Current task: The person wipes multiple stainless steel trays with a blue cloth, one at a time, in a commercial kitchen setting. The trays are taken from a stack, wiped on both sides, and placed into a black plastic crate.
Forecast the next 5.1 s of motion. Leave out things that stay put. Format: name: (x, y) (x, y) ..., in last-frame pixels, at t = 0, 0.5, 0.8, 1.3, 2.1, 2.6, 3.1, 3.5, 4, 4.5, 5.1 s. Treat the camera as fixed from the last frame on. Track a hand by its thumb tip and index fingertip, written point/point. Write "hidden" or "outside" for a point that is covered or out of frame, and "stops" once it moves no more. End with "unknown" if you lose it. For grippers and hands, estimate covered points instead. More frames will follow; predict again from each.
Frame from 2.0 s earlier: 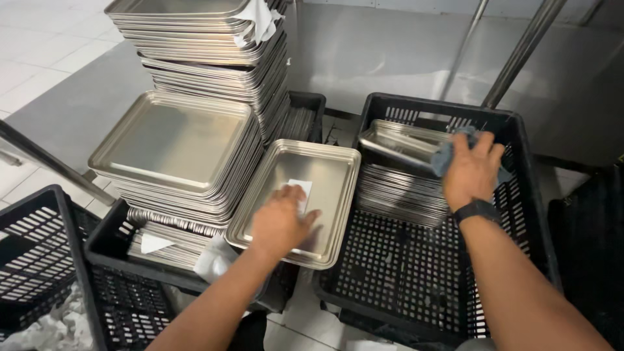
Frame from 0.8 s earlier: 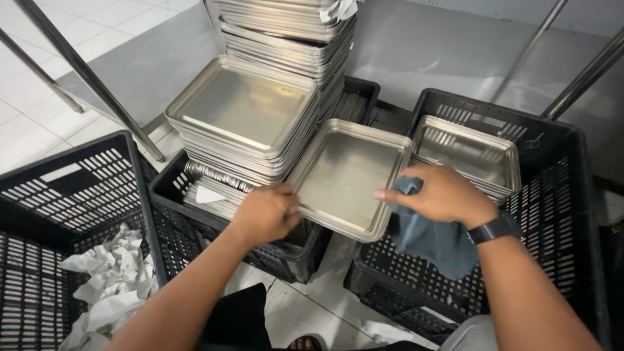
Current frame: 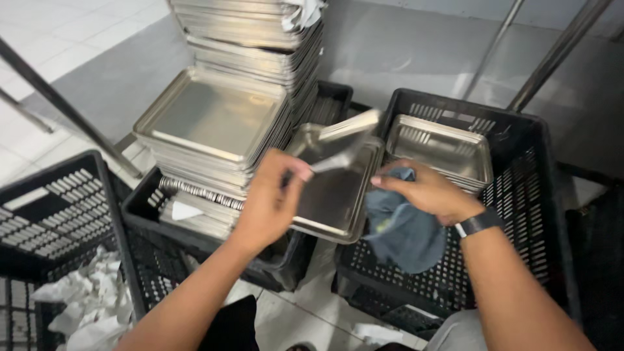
blue cloth: (402, 226) (327, 182) (274, 168) (286, 199) (454, 160) (308, 231) (286, 186) (358, 210) (239, 199) (387, 187) (449, 227)
stainless steel tray: (327, 156) (281, 196) (283, 195) (282, 195) (319, 129) (297, 185) (288, 200) (276, 190) (285, 169) (281, 160) (422, 152)
left hand: (301, 177)/(302, 173) (202, 162)/(218, 161) (201, 161)/(236, 168) (197, 154)/(230, 158) (189, 135)/(207, 143) (226, 169)/(245, 172) (218, 168)/(229, 173) (213, 160)/(225, 156) (213, 145)/(227, 142) (187, 122)/(201, 123) (351, 152)/(350, 154)
right hand: (379, 183)/(381, 179) (333, 147)/(325, 135) (247, 204)/(258, 165) (268, 240)/(272, 209) (415, 142)/(441, 99) (283, 219)/(300, 175) (281, 194)/(296, 162) (359, 170)/(360, 158) (237, 234)/(242, 200) (392, 163)/(406, 142) (473, 175)/(464, 177)

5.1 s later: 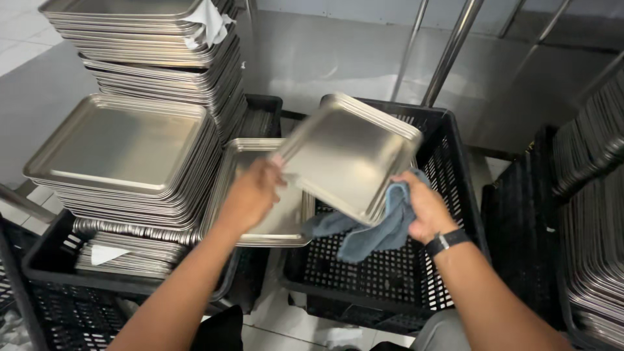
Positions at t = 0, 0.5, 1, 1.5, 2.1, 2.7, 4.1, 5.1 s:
blue cloth: (380, 226) (362, 200) (315, 231) (316, 236) (282, 165) (240, 203) (145, 212) (260, 161)
stainless steel tray: (349, 158) (372, 150) stops
stainless steel tray: (268, 195) (267, 185) (254, 184) (249, 186) (163, 192) (113, 224) (98, 249) (113, 241)
left hand: (275, 169)/(277, 169) (300, 247)/(294, 242) (270, 231)/(266, 227) (266, 232)/(260, 230) (65, 198)/(98, 205) (44, 226)/(69, 262) (41, 210)/(68, 257) (67, 236)/(75, 279)
right hand: (394, 175)/(387, 177) (350, 183)/(349, 175) (291, 212)/(292, 196) (289, 223)/(288, 212) (277, 160)/(287, 138) (249, 150)/(265, 136) (100, 160)/(113, 153) (250, 114)/(267, 108)

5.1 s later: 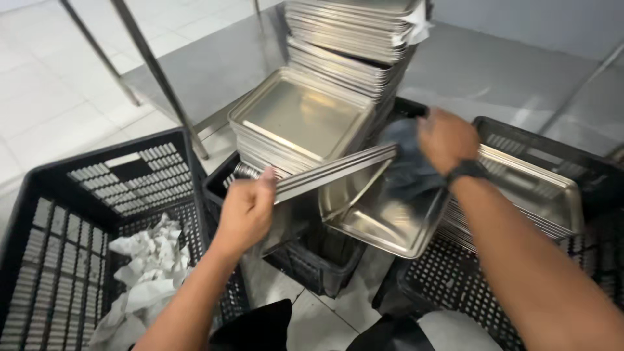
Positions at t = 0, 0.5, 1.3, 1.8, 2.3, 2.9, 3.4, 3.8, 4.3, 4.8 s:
blue cloth: (409, 161) (380, 190) (375, 207) (357, 198) (367, 227) (562, 243) (424, 229) (457, 196) (434, 191) (486, 283)
stainless steel tray: (322, 190) (336, 196) (358, 183) (367, 151) (393, 134) (415, 170) (437, 204) (407, 207) (449, 190) (431, 167)
left hand: (271, 174)/(260, 208) (316, 175)/(314, 193) (335, 177)/(333, 194) (291, 125)/(297, 166) (330, 120)/(336, 160) (277, 97)/(291, 101) (371, 172)/(398, 186) (370, 205)/(373, 167) (412, 189)/(417, 167) (398, 149)/(406, 138)
right hand: (420, 115)/(434, 113) (376, 159)/(392, 136) (375, 183)/(372, 169) (308, 267)/(332, 197) (350, 251)/(393, 205) (540, 208)/(545, 171) (383, 246)/(402, 192) (459, 168)/(488, 138) (425, 221)/(445, 190) (485, 235)/(477, 230)

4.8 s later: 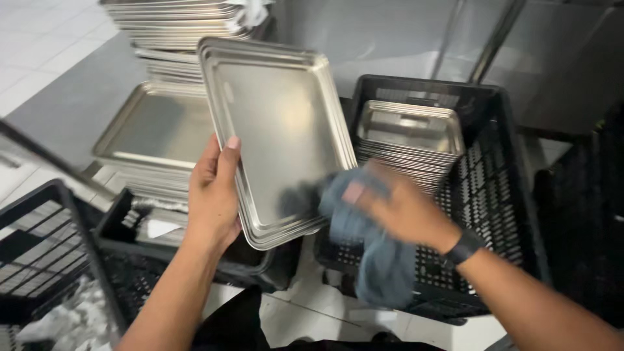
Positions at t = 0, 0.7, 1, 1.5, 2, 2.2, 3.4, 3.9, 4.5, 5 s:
blue cloth: (371, 234) (448, 184) (418, 168) (342, 148) (277, 184) (306, 169) (373, 170) (414, 131) (281, 165) (427, 192)
stainless steel tray: (278, 144) (434, 143) (415, 114) (414, 125) stops
stainless steel tray: (294, 170) (294, 170) (293, 162) (263, 182) (264, 226) (269, 221) (293, 195) (328, 208) (313, 184) (291, 166)
left hand: (234, 137)/(247, 122) (332, 189)/(311, 190) (319, 193)/(310, 192) (182, 174)/(197, 175) (220, 203)/(228, 211) (222, 191)/(233, 196) (341, 252)/(322, 243) (228, 164)/(266, 168) (214, 144)/(261, 144) (204, 116)/(251, 121)
right hand: (355, 192)/(356, 187) (472, 156)/(462, 158) (426, 140)/(423, 134) (352, 123)/(339, 107) (294, 199)/(302, 155) (309, 189)/(328, 152) (352, 158)/(366, 132) (389, 159)/(391, 130) (254, 257)/(252, 186) (437, 175)/(447, 148)

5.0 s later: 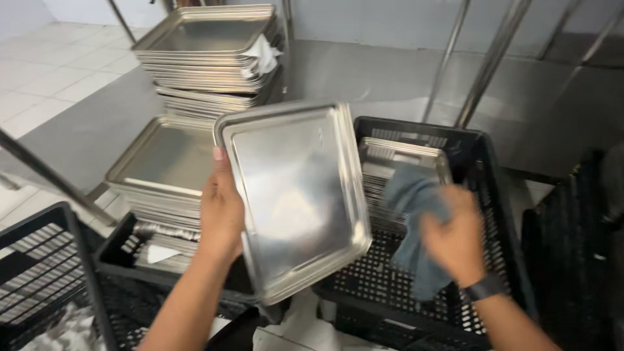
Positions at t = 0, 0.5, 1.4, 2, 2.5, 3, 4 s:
blue cloth: (417, 224) (429, 261) (312, 241) (255, 240) (241, 236) (246, 236) (233, 232)
stainless steel tray: (293, 200) (356, 207) (403, 161) stops
left hand: (220, 156)/(259, 159) (296, 170)/(291, 162) (216, 209)/(213, 204) (156, 189)/(149, 182) (155, 185)/(153, 187) (189, 276)/(201, 248) (91, 190)/(93, 210)
right hand: (426, 209)/(433, 184) (422, 218)/(414, 215) (293, 227)/(290, 216) (225, 223)/(233, 190) (218, 220)/(226, 189) (222, 220)/(227, 191) (219, 186)/(231, 168)

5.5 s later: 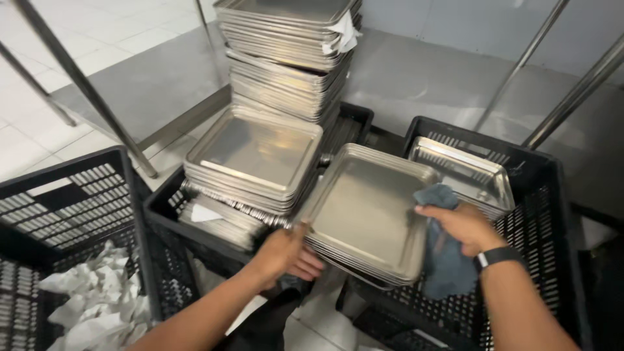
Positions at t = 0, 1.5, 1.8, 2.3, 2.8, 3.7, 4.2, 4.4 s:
blue cloth: (444, 244) (427, 269) (452, 233) (283, 203) (410, 166) (262, 196) (356, 207) (422, 198)
stack of steel trays: (369, 216) (364, 201) (369, 202) (369, 202) (369, 202) (369, 202) (369, 202) hidden
stainless steel tray: hidden (361, 144) (307, 199) (309, 222) (291, 205) (303, 196) (245, 153) (325, 181)
left hand: (304, 222)/(310, 252) (328, 165)/(329, 164) (225, 168)/(229, 178) (221, 193)/(243, 197) (198, 177)/(223, 175) (211, 152)/(234, 177) (200, 151)/(216, 167) (409, 295)/(372, 270)
right hand: (420, 208)/(427, 213) (420, 267)/(396, 231) (454, 177)/(445, 174) (249, 239)/(269, 194) (418, 145)/(444, 143) (253, 220)/(272, 163) (392, 184)/(377, 175) (393, 184)/(380, 174)

